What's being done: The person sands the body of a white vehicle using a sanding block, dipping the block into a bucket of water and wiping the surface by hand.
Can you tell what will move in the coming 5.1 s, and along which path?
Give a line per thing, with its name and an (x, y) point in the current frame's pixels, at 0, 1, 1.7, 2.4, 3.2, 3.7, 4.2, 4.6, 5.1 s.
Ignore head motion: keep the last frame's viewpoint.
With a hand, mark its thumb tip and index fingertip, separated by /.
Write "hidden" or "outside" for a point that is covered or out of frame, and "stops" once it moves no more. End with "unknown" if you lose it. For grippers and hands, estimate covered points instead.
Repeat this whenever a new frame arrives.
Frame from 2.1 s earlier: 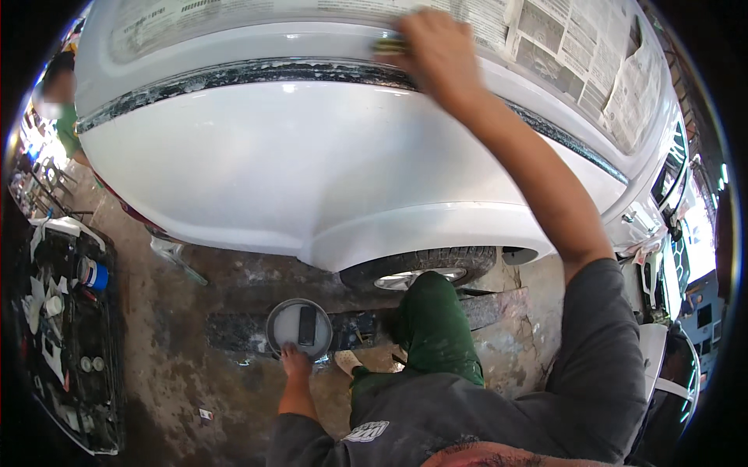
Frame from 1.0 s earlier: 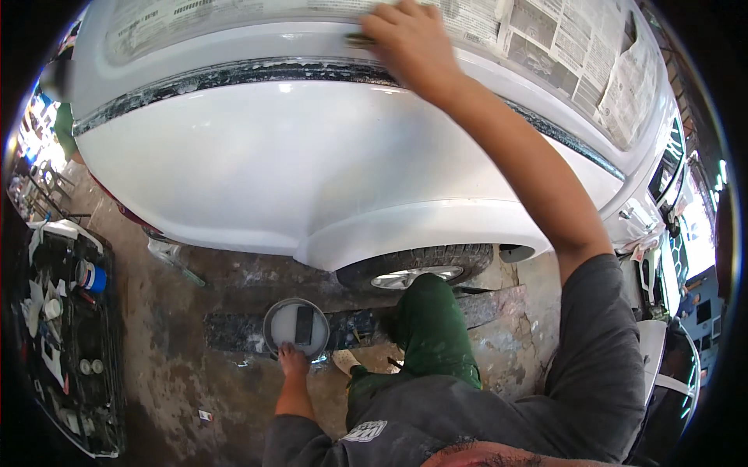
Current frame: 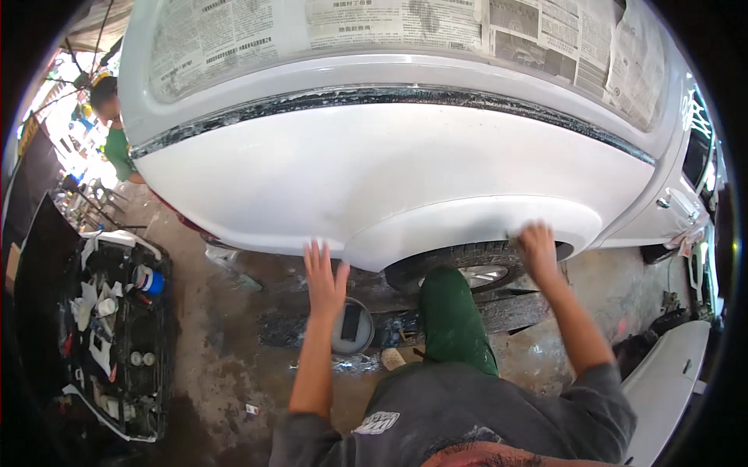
yellow sanding pad wrapped in dark sandpaper: (515, 242) (574, 293) (386, 285) (381, 305) (294, 70) (312, 59) (273, 69) (321, 59) (286, 58)
left hand: (346, 267)/(324, 246) (326, 90)/(276, 77) (394, 299)/(386, 284) (377, 313)/(373, 311) (323, 69)/(277, 73) (335, 62)/(290, 68) (324, 64)/(280, 73) (353, 66)/(304, 69) (314, 57)/(273, 73)
right hand: (518, 242)/(523, 240) (561, 292)/(564, 287) (389, 288)/(386, 287) (399, 301)/(398, 299) (423, 304)/(420, 302) (434, 303)/(431, 301) stops

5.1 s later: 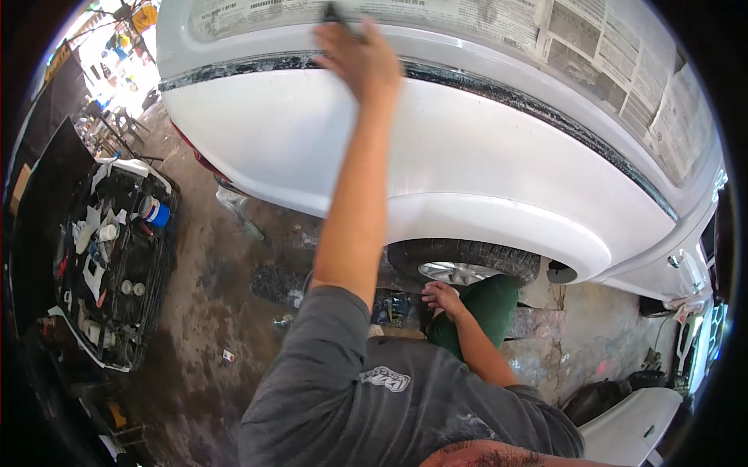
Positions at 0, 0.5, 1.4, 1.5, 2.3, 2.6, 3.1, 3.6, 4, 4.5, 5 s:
yellow sanding pad wrapped in dark sandpaper: (335, 16) (307, 30) (372, 25) (326, 27) (291, 30) (304, 29) (358, 33) (318, 33) (274, 36) (314, 35) (402, 40)
left hand: (365, 20)/(320, 28) (345, 25)/(312, 38) (404, 29)/(363, 35) (345, 27)/(312, 35) (328, 26)/(301, 37) (342, 25)/(314, 37) (376, 37)/(340, 41) (366, 34)/(330, 41) (311, 29)/(284, 40) (328, 37)/(299, 42) (434, 58)/(394, 50)
right hand: (427, 287)/(425, 287) (425, 290)/(423, 290) (421, 296)/(421, 293) (415, 296)/(415, 293) (420, 295)/(421, 293) (421, 297)/(422, 295) (421, 299)/(423, 295) (419, 299)/(423, 295) (420, 301)/(422, 296) (424, 301)/(427, 296) (417, 299)/(421, 292)

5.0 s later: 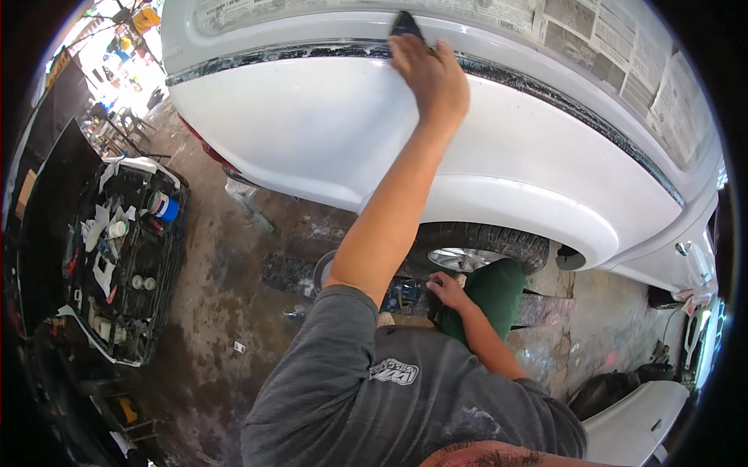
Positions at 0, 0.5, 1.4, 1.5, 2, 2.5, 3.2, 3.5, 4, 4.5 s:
yellow sanding pad wrapped in dark sandpaper: (407, 28) (466, 230) (442, 271) (442, 272) (441, 263) (482, 98) (396, 242) (344, 285) hidden hidden
black rectangular sanding block: hidden hidden hidden hidden (351, 272) (351, 272) (351, 272) (351, 272) (351, 272) (359, 257)
left hand: (438, 44)/(400, 38) (453, 219)/(455, 183) (518, 85)/(466, 48) (522, 89)/(474, 50) (439, 54)/(389, 26) (486, 92)/(476, 78) (391, 233)/(387, 226) (354, 289)/(351, 284) (340, 293)/(342, 291) (323, 276)/(322, 273)
right hand: (428, 285)/(431, 278) (473, 224)/(459, 218) (441, 267)/(436, 266) (441, 265)/(436, 265) (442, 257)/(437, 254) (483, 111)/(486, 106) (422, 231)/(416, 212) (428, 297)/(426, 288) (367, 292)/(359, 276) (373, 268)/(369, 254)

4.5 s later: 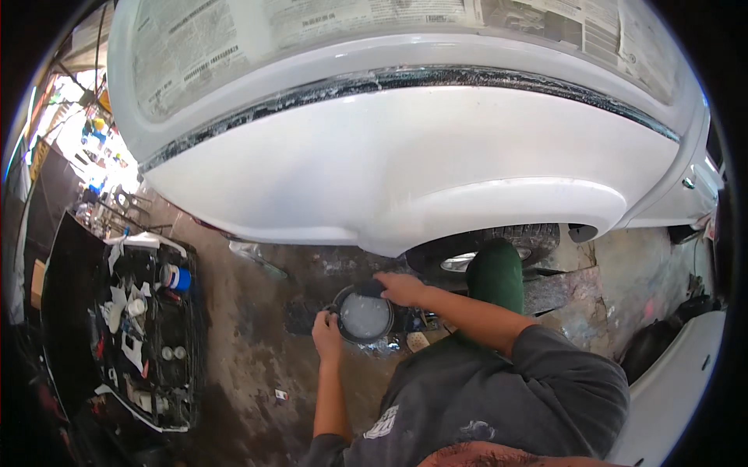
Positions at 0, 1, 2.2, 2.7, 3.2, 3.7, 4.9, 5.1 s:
black rectangular sanding block: (370, 288) (390, 282) (403, 272) (414, 27) (330, 48) (337, 39) (365, 39) (273, 57)
left hand: (337, 318)/(336, 315) (363, 288)/(369, 279) (378, 294)/(374, 287) (385, 320)/(372, 318) (370, 320)/(362, 321) stops
right hand: (384, 299)/(377, 286) (396, 296)/(391, 274) (405, 296)/(396, 274) (401, 57)/(359, 57) (322, 70)/(303, 70) (340, 57)/(308, 65) (340, 76)/(316, 72) (255, 94)/(243, 92)

